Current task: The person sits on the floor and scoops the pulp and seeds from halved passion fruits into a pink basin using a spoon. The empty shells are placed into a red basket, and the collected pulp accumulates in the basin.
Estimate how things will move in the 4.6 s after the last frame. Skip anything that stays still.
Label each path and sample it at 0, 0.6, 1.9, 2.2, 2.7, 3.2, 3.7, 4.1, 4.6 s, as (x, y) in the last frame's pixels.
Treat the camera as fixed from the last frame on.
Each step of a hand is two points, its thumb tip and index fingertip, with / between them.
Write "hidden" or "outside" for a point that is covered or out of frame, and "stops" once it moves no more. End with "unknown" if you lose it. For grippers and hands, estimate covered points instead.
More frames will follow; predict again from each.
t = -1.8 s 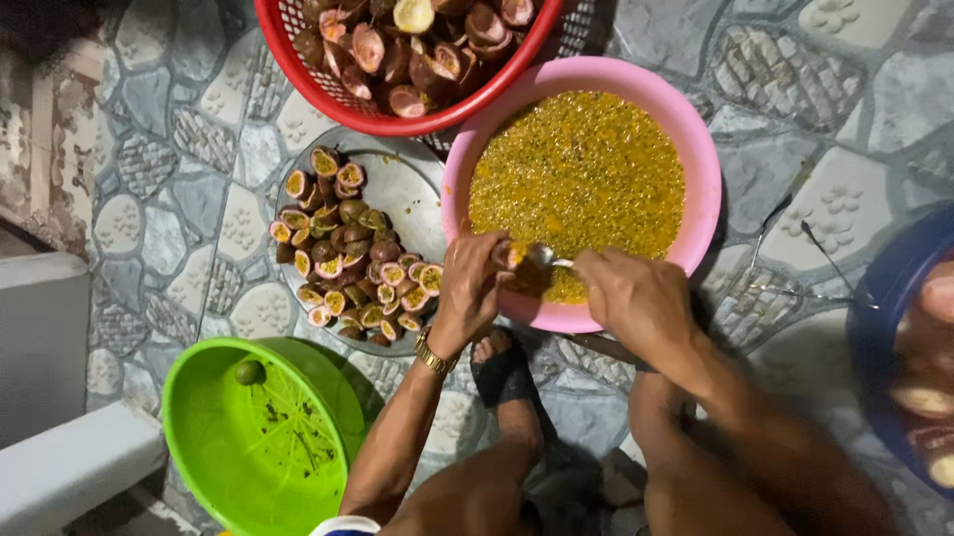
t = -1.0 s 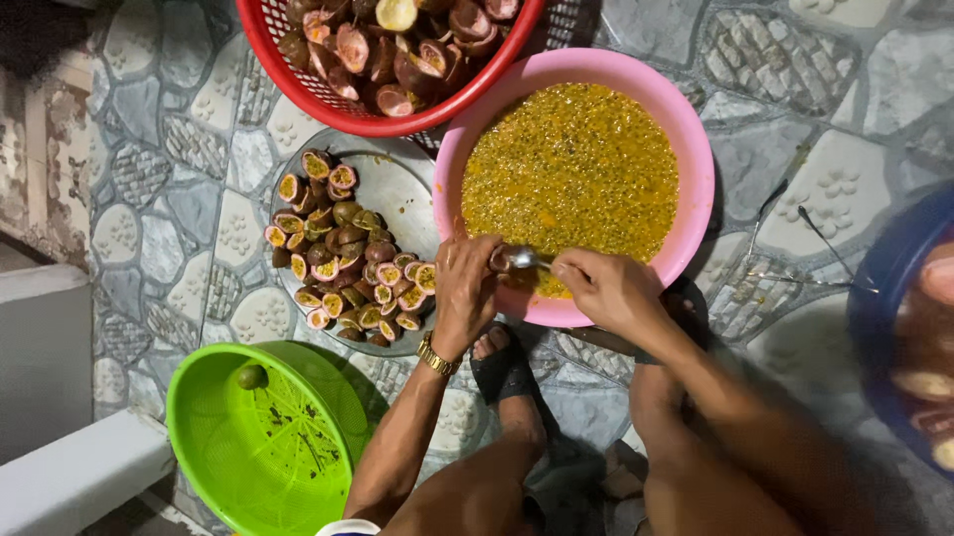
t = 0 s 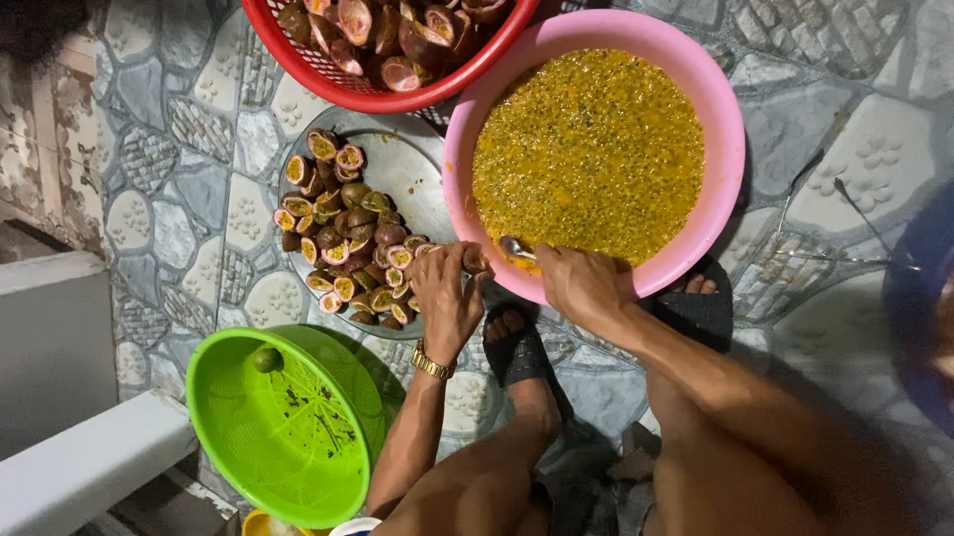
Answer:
metal spoon: (528, 253) (526, 263) (568, 279) (587, 286) (579, 289) (584, 283) (547, 260) (544, 251) (554, 249)
purple passion fruit half: (349, 158) (349, 158) (349, 158) (349, 158) (349, 158) (350, 159) (463, 232) (509, 244) (521, 241)
left hand: (485, 278)/(470, 247) (489, 280)/(467, 253) (275, 67)/(233, 44) (338, 202)/(309, 177) (343, 175)/(326, 159) (363, 167)/(333, 152) (488, 249)/(451, 207) (527, 264)/(502, 218) (529, 258)/(515, 215)
right hand: (541, 271)/(547, 275) (540, 282)/(545, 288) (588, 297)/(588, 290) (611, 304)/(608, 297) (604, 307)/(601, 301) (608, 302)/(603, 291) (580, 272)/(561, 263) (582, 263)/(558, 255) (594, 265)/(576, 255)

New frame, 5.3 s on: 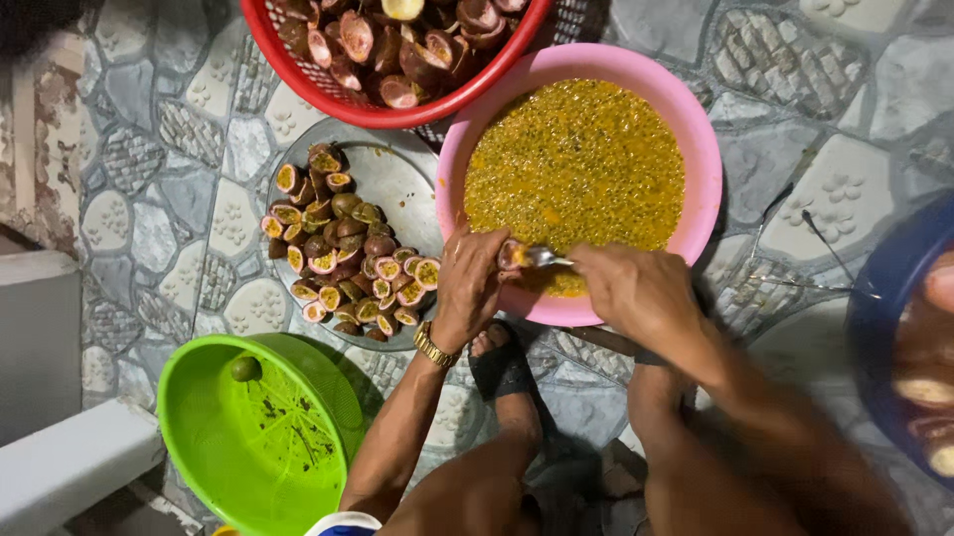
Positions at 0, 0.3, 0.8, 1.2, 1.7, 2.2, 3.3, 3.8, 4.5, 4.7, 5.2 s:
metal spoon: (558, 261) (552, 262) (546, 258) (552, 260) (520, 268) (507, 278) (556, 310) (546, 312) (547, 310) (561, 286) (562, 270)
purple passion fruit half: (511, 255) (512, 259) (496, 260) (473, 267) (460, 275) (459, 280) hidden hidden hidden hidden hidden
greenish passion fruit half: (367, 213) (367, 213) (367, 213) (367, 213) (367, 213) (367, 213) (367, 213) (383, 207) (403, 200) (395, 201) (436, 242)
left hand: (516, 270)/(506, 229) (520, 278)/(510, 236) (501, 280)/(488, 240) (476, 289)/(464, 252) (471, 294)/(455, 263) (476, 296)/(453, 269) (353, 238)/(323, 224) (358, 214)/(344, 204) (409, 212)/(387, 175) (412, 208)/(384, 183) (459, 264)/(428, 215)
right hand: (591, 271)/(573, 267) (590, 273)/(566, 265) (589, 275)/(566, 271) (579, 276)/(573, 278) (533, 289)/(529, 287) (520, 294)/(509, 280) (581, 324)/(568, 311) (570, 326)/(558, 311) (570, 323)/(560, 310) (585, 306)/(584, 293) (591, 281)/(579, 276)

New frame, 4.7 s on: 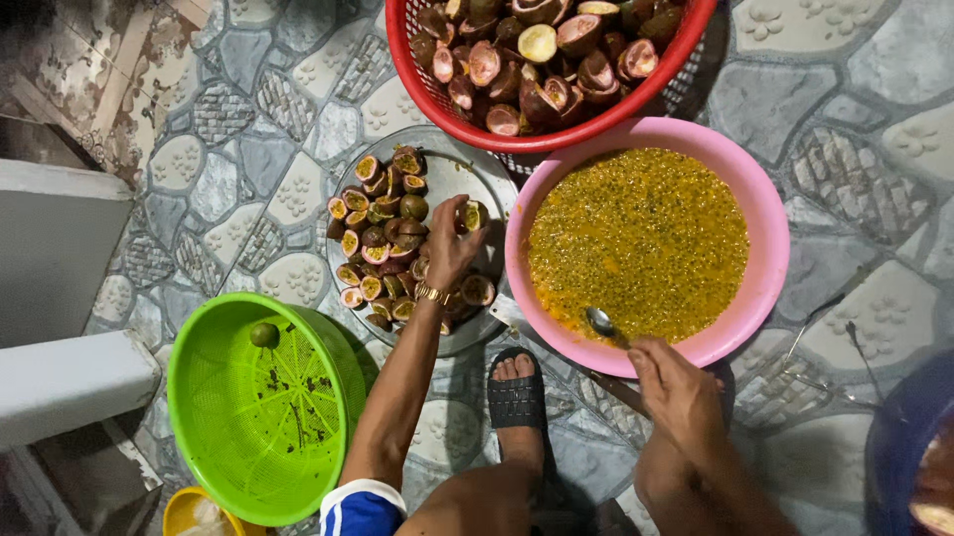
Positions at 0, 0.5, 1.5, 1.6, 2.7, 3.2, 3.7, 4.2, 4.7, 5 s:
metal spoon: (616, 335) (633, 319) (609, 327) (609, 317) (608, 315) (599, 316) (613, 310) (607, 310) (612, 323) (615, 336)
greenish passion fruit half: (471, 216) (514, 264) (574, 319) (570, 314) (568, 308) (568, 312) (550, 308) (529, 313) (506, 267) (561, 21)
left hand: (486, 227)/(467, 198) (529, 289)/(514, 237) (578, 352)/(582, 291) (574, 347)/(580, 288) (580, 338)/(577, 283) (573, 342)/(573, 293) (542, 325)/(557, 289) (524, 336)/(534, 296) (516, 291)/(509, 253) (580, 43)/outside
right hand: (636, 359)/(635, 348) (659, 336)/(647, 329) (640, 331)/(619, 322) (644, 321)/(625, 310) (643, 332)/(635, 338) (634, 320)/(619, 322) (645, 320)/(626, 307) (631, 326)/(624, 322) (630, 335)/(624, 333) (637, 348)/(630, 339)

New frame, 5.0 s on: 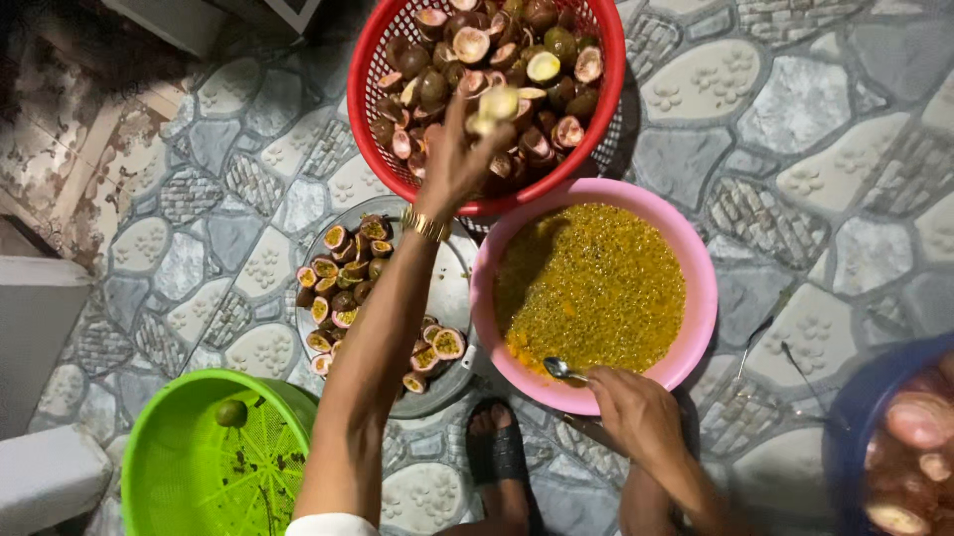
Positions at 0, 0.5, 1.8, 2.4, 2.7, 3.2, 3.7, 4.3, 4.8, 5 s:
metal spoon: (574, 375) (586, 395) (577, 400) (564, 355) (560, 349) (567, 338) (562, 349) (545, 354) (517, 358) (539, 357)
small purple passion fruit half: (382, 249) (382, 249) (404, 257) (511, 333) (537, 342) (535, 332) (528, 339) (497, 348) (486, 351) (482, 356)
left hand: (510, 126)/(468, 77) (369, 263)/(347, 238) (413, 267)/(396, 255) (517, 354)/(512, 309) (540, 362)/(539, 318) (539, 347)/(540, 311) (524, 352)/(533, 323) (490, 367)/(498, 333) (487, 372)/(486, 340) (487, 372)/(481, 347)
right hand: (595, 384)/(588, 377) (608, 404)/(602, 394) (599, 407)/(592, 399) (595, 364)/(579, 358) (593, 358)/(576, 353) (606, 350)/(590, 344) (583, 365)/(583, 366) (562, 368)/(564, 373) (533, 379)/(528, 373) (553, 373)/(551, 370)

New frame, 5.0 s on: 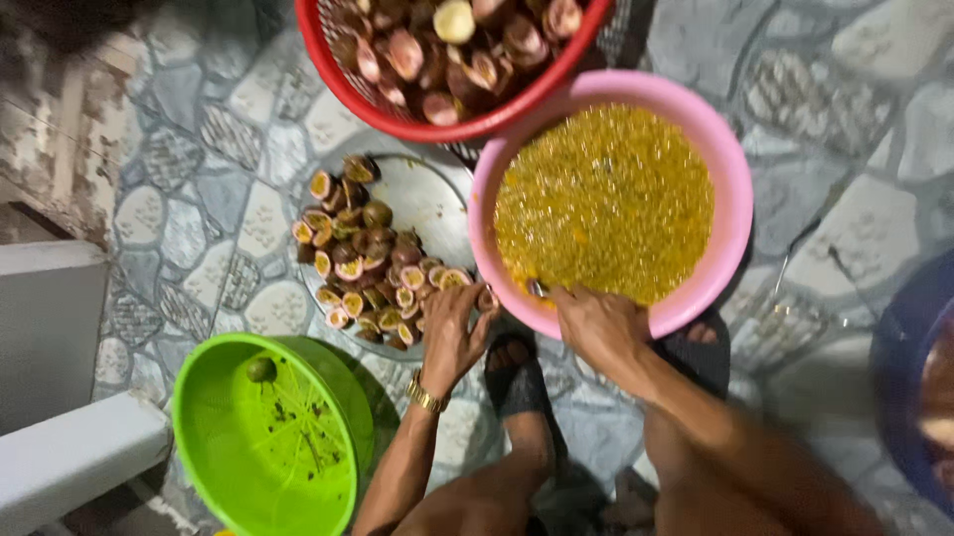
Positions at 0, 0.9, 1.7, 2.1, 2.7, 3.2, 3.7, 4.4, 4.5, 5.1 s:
metal spoon: (549, 293) (593, 336) (578, 341) (581, 342) (592, 314) (557, 294) (558, 282) (575, 276) (571, 281) (577, 286)
dark passion fruit half: (359, 168) (359, 168) (359, 168) (359, 168) (374, 175) (512, 268) (534, 280) (533, 272) (533, 276) (539, 279)
left hand: (494, 315)/(484, 290) (364, 201)/(337, 170) (373, 186)/(360, 154) (376, 187)/(355, 153) (399, 188)/(358, 160) (526, 293)/(493, 239) (533, 293)/(523, 253) (525, 287)/(519, 246) (526, 293)/(523, 249) (521, 299)/(526, 255)
right hand: (565, 309)/(562, 306) (616, 348)/(610, 343) (602, 351)/(596, 349) (606, 351)/(597, 343) (618, 331)/(610, 315) (595, 308)/(571, 300) (597, 298)/(569, 293) (602, 296)/(587, 289) (604, 299)/(593, 299) (611, 300)/(595, 300)

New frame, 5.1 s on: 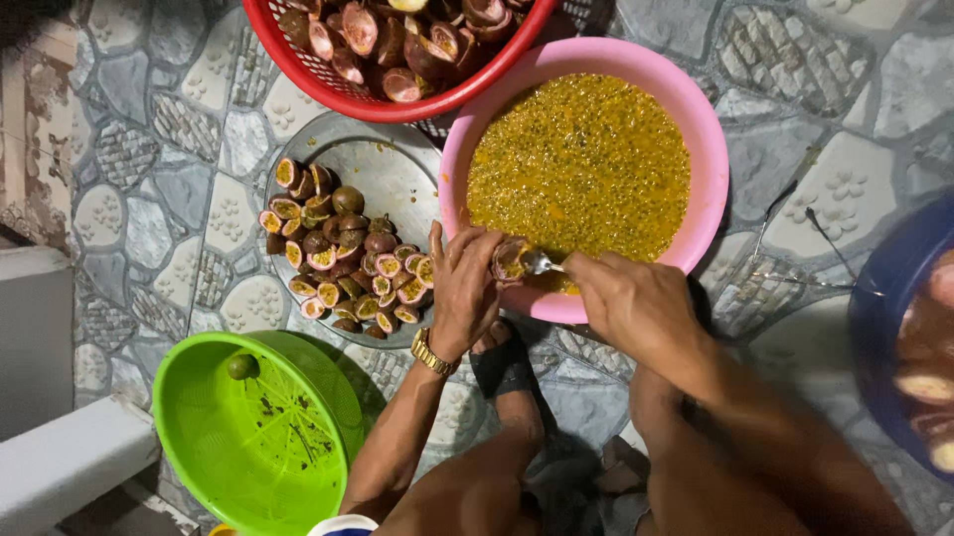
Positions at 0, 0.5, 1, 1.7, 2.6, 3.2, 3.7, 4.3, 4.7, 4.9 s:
metal spoon: (552, 265) (541, 272) (540, 262) (549, 257) (523, 268) (509, 265) (491, 272) (490, 275) (509, 264) (487, 276)
dark passion fruit half: (510, 261) (518, 265) (504, 268) (485, 272) (465, 275) (462, 274) (461, 278) (462, 275) (460, 280) (462, 283)
left hand: (497, 280)/(499, 235) (506, 285)/(509, 243) (497, 288)/(495, 240) (476, 309)/(477, 252) (472, 299)/(453, 264) (474, 299)/(450, 262) (475, 302)/(451, 264) (467, 299)/(451, 261) (481, 302)/(451, 270) (480, 301)/(452, 270)
right hand: (587, 278)/(571, 278) (576, 269)/(549, 270) (587, 265)/(558, 263) (576, 266)/(557, 261) (543, 288)/(531, 279) (530, 281)/(506, 269) (515, 291)/(500, 281) (515, 296)/(496, 282) (531, 284)/(510, 270) (514, 295)/(488, 272)

